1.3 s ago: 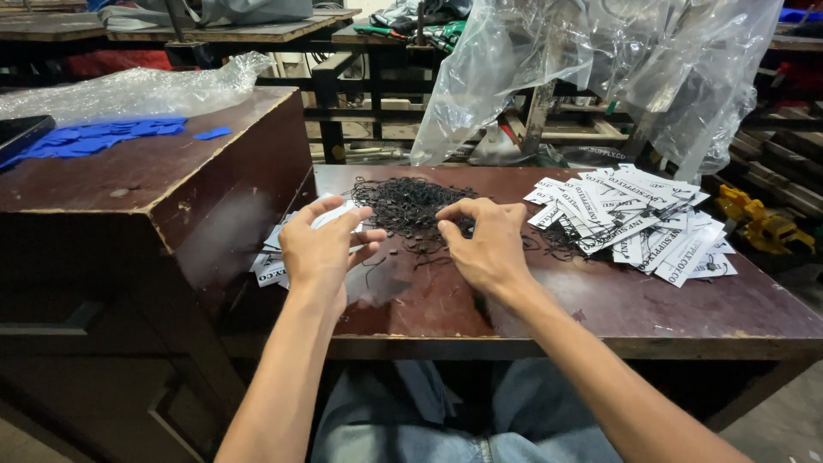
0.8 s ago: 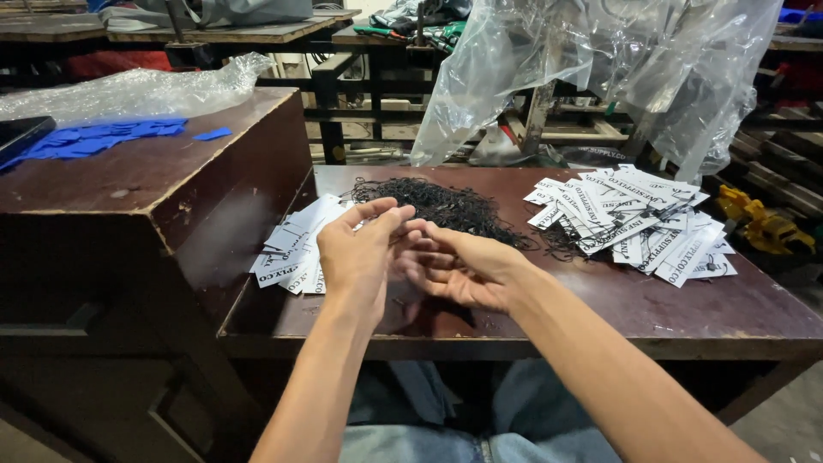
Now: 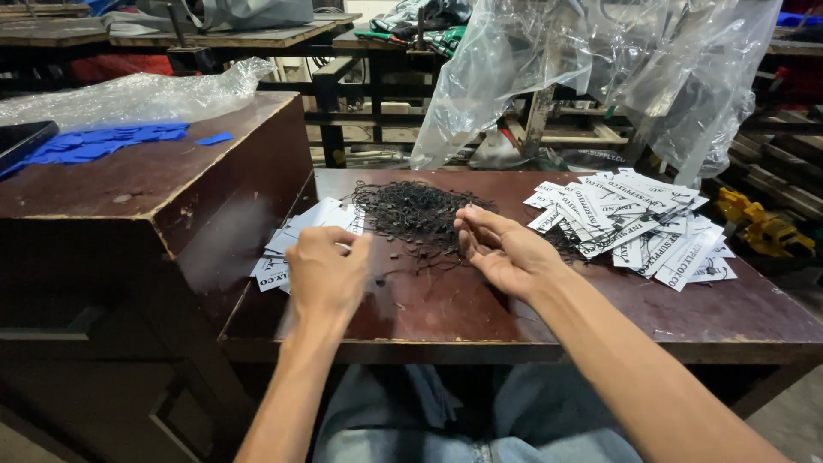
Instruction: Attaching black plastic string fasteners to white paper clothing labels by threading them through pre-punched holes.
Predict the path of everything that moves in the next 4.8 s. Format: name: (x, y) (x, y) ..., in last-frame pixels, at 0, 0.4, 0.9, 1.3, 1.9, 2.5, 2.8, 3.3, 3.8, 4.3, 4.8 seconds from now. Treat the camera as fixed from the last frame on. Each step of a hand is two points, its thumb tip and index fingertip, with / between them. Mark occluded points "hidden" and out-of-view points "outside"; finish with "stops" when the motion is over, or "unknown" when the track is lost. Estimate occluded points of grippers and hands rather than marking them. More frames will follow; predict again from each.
white printed paper label: hidden hidden hidden (344, 250) (410, 267) (416, 266) (423, 264) (426, 265) (428, 260) (425, 266) (423, 265)
black plastic string fastener: (460, 229) (453, 242) (436, 256) (435, 258) (440, 253) hidden hidden hidden hidden (437, 258) (431, 254)
left hand: (362, 237)/(364, 240) (337, 263)/(316, 254) (326, 270)/(316, 248) (338, 258)/(344, 237) (417, 262)/(416, 241) (426, 258)/(428, 241) (432, 254)/(434, 236) (429, 253)/(438, 246) (428, 256)/(438, 251) (423, 262)/(431, 254) (399, 259)/(407, 252)
right hand: (466, 211)/(466, 209) (450, 232)/(454, 223) (436, 251)/(436, 242) (436, 252)/(435, 245) (429, 251)/(430, 247) (434, 253)/(431, 249) (437, 251)/(434, 248) (443, 256)/(435, 255) (439, 263)/(436, 260) (443, 264)/(441, 252) (460, 256)/(460, 244)

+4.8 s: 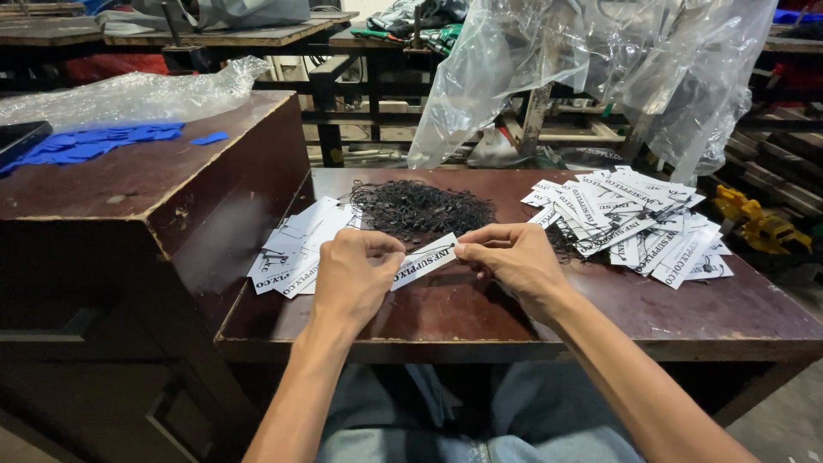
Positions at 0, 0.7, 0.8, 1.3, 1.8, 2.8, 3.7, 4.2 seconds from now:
white printed paper label: (422, 262) (433, 256) (435, 252) (454, 242) (490, 210) (648, 194) stops
black plastic string fastener: (430, 251) (412, 252) (412, 249) (417, 250) (509, 232) hidden hidden hidden
left hand: (397, 256)/(405, 249) (349, 259)/(358, 249) (346, 259)/(354, 250) (337, 266)/(346, 256) (348, 269)/(350, 256) (350, 271)/(352, 261) (335, 238)/(328, 231) (332, 263)/(322, 250)
right hand: (458, 253)/(459, 241) (472, 248)/(473, 237) (472, 248)/(475, 237) (489, 239)/(489, 235) (523, 222)/(526, 222) (639, 214)/(646, 216) (524, 237)/(529, 241) (497, 250)/(503, 254)

